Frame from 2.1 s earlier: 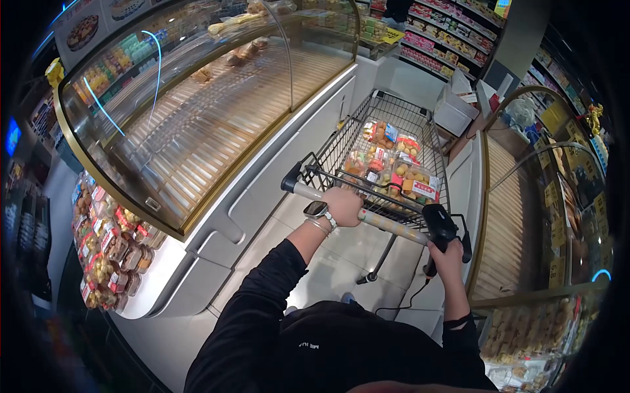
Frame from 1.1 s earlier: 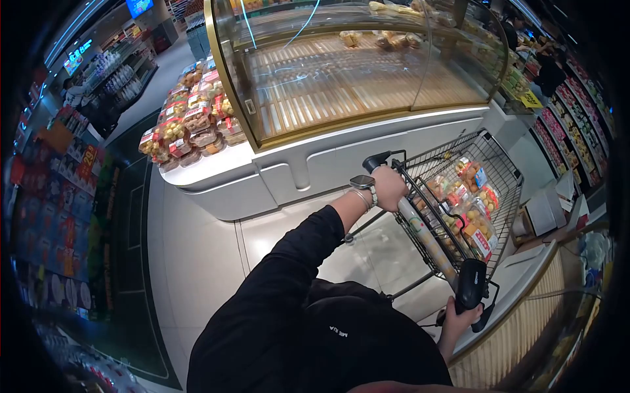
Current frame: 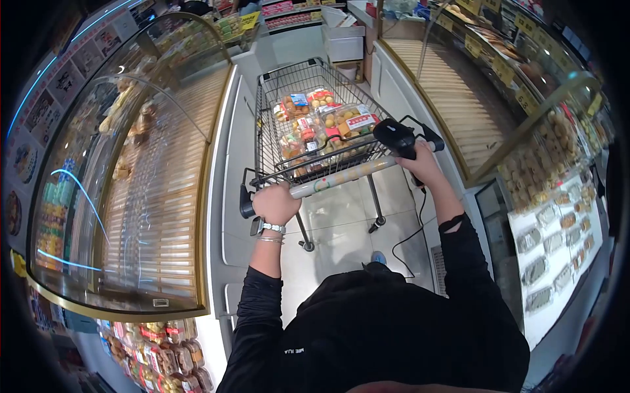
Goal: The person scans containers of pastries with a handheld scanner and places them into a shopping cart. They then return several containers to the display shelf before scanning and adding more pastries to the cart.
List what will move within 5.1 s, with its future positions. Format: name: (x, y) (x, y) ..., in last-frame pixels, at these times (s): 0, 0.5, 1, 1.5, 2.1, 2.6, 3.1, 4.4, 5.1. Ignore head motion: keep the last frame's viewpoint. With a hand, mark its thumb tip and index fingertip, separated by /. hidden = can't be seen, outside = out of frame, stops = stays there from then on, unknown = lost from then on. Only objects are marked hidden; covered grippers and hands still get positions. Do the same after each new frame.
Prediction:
wire shopping cart: (315, 133) (336, 175) (380, 263) (394, 339) outside outside outside hidden hidden
black handheld barcode scanner: (395, 138) (403, 188) (438, 279) (449, 343) outside outside outside hidden hidden
left hand: (293, 196)/(287, 193) (283, 237)/(277, 230) (311, 321)/(304, 314) (325, 375)/(317, 371) outside outside outside unknown
right hand: (399, 162)/(404, 147) (404, 216)/(410, 199) (433, 301)/(442, 287) (441, 358)/(451, 347) outside outside outside unknown

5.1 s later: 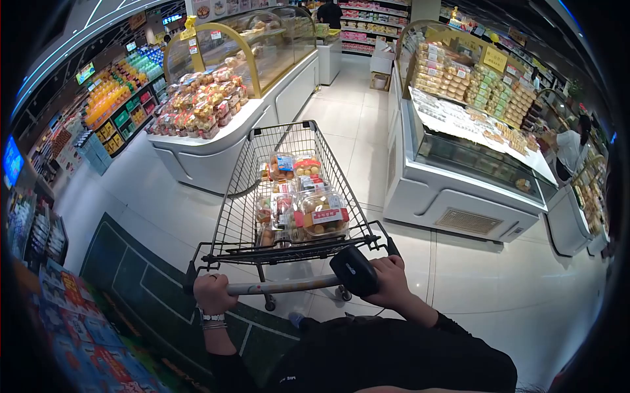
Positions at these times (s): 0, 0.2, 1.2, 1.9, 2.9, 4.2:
wire shopping cart: (290, 201) (295, 222) (228, 243) (166, 224) (116, 196) (97, 170)
black handheld barcode scanner: (354, 271) (374, 288) (330, 266) (218, 221) (135, 185) (89, 179)
left hand: (233, 288)/(224, 289) (251, 322)/(242, 324) (239, 349)/(230, 351) (163, 301)/(157, 302) (106, 250)/(101, 251) (72, 211)/(71, 207)
right hand: (361, 293)/(364, 272) (384, 308)/(385, 284) (343, 286)/(337, 271) (227, 239)/(225, 228) (140, 191)/(139, 187) (91, 183)/(90, 178)

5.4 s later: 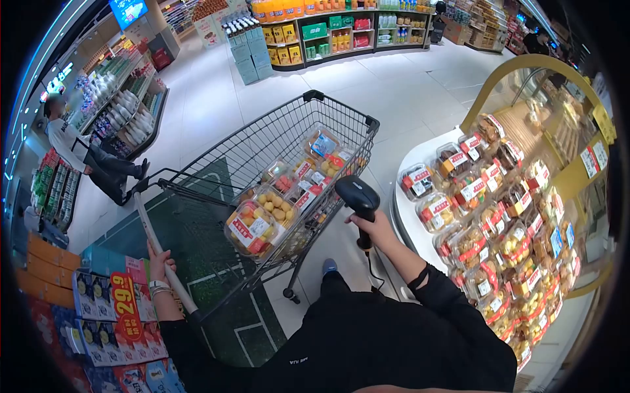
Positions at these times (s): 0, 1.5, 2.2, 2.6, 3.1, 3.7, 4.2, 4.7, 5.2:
wire shopping cart: (271, 192) (327, 135) stops
black handheld barcode scanner: (358, 197) (375, 124) (359, 102) (327, 112) (403, 96) (494, 226) (483, 247) (477, 222) (407, 131)
clear box of multicolored round pastries: (252, 227) (252, 227) (301, 137) (307, 136) (356, 121) (464, 193) (500, 166) stops
left hand: (167, 251)/(148, 240) (210, 131)/(207, 129) (296, 124)/(291, 119) (306, 119)/(296, 134) (342, 96)/(349, 112) (462, 167)/(460, 182) (498, 146)/(496, 159) (489, 143)/(487, 141) (324, 109)/(326, 109)
right hand: (353, 219)/(352, 217) (376, 138)/(378, 134) (359, 111)/(359, 116) (330, 118)/(325, 124) (388, 106)/(393, 104) (479, 219)/(484, 220) (466, 242)/(468, 245) (461, 224)/(463, 226) (408, 148)/(411, 141)

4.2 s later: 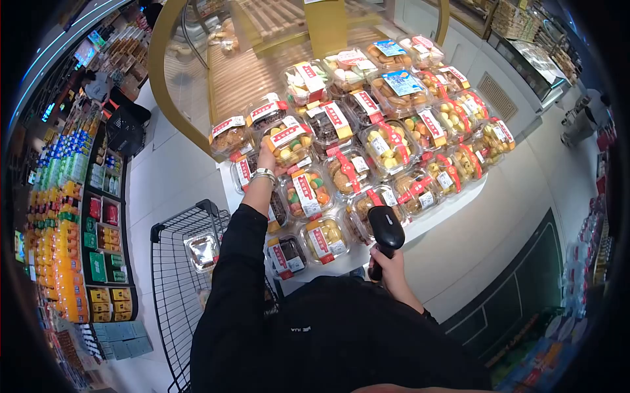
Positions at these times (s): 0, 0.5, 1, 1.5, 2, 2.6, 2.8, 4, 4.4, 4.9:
black handheld barcode scanner: (386, 229) (353, 235) (223, 297) (208, 309) (214, 287) (220, 291) stops
large clear box of golden puffs with red and white label: (226, 346) (226, 346) (226, 346) (247, 343) (252, 345) (245, 348) (231, 349) (209, 304) (199, 310) (245, 355)
left hand: (262, 141)/(277, 145) (255, 161)/(253, 156) (191, 338)/(191, 333) (221, 346)/(215, 346) (233, 352)/(224, 348) (226, 355)/(223, 349) (208, 356)/(206, 350) (229, 355)/(221, 356) (223, 357)/(225, 356) (186, 376)/(184, 376)
right hand: (372, 251)/(375, 247) (349, 259)/(351, 251) (244, 308)/(235, 291) (222, 310)/(206, 300) (222, 287)/(215, 279) (208, 335)/(211, 333) (204, 340)/(204, 333) (195, 294)/(203, 291) (184, 295)/(187, 293) (208, 360)/(210, 354)

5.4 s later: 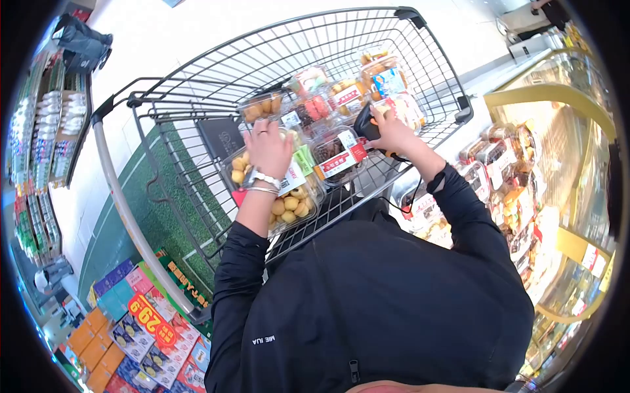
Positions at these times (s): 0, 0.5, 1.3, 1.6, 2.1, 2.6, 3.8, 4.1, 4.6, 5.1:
black handheld barcode scanner: (368, 123) (430, 99) (428, 115) stops
large clear box of golden puffs with red and white label: (274, 185) (287, 183) stops
clear box of chocolate pastries: (338, 156) (343, 152) (351, 156) (352, 158) (352, 158) (354, 159) (276, 136) (281, 140) (289, 139) (306, 136)
clear box of chocolate pastries: hidden (365, 133) (365, 133) (365, 133) (365, 133) (365, 133) (355, 138) (349, 141) (436, 188) (479, 297)
left hand: (291, 135)/(277, 123) (343, 161)/(322, 129) (343, 166)/(331, 136) (342, 169)/(337, 127) (341, 169)/(335, 128) (343, 170)/(336, 128) (254, 145)/(261, 137) (261, 146)/(261, 136) (265, 136)/(274, 129) (276, 128)/(288, 120)
right hand: (371, 145)/(375, 108) (428, 116)/(434, 105) (398, 211)/(411, 190) (406, 222)/(408, 201) (405, 216)/(408, 202) (412, 180)/(413, 184) (357, 138)/(350, 118) (355, 149)/(347, 127) (477, 227)/(465, 185) (485, 329)/(493, 300)

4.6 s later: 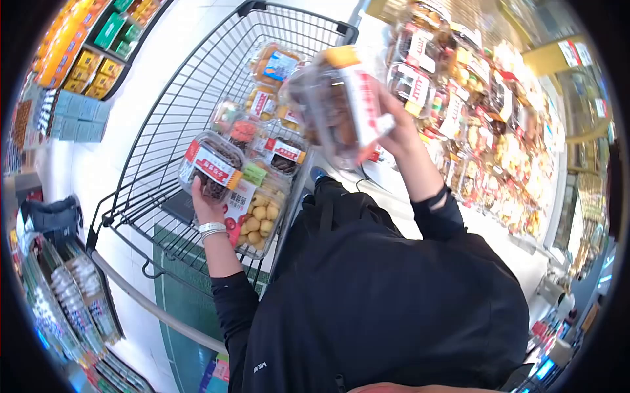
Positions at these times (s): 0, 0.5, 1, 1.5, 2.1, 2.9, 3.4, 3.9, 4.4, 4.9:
clear box of chocolate pastries: (212, 167) (209, 155) (402, 135) (389, 135) (388, 135) (402, 138) (410, 139) stops
clear box of chocolate pastries: (337, 106) (495, 171) (432, 165) (428, 156) (439, 158) stops
clear box of nut cookies with red band: (451, 177) (451, 177) (451, 177) (451, 177) (451, 177) (452, 176) (450, 175) (457, 175) (465, 174) (470, 182)
left hand: (195, 178)/(204, 169) (192, 166)/(203, 155) (399, 128)/(391, 122) (384, 126)/(373, 130) (384, 124)/(371, 123) (400, 154)/(386, 112) (408, 181)/(424, 151) (407, 181)/(422, 150) unknown
right hand: (390, 99)/(357, 80) (525, 195)/(509, 162) (450, 174)/(447, 166) (445, 162)/(457, 162) (423, 181)/(437, 158) (457, 200)/(475, 187) (453, 200)/(466, 188) (452, 202)/(468, 190) (455, 193)/(471, 180) (485, 203)/(500, 198)

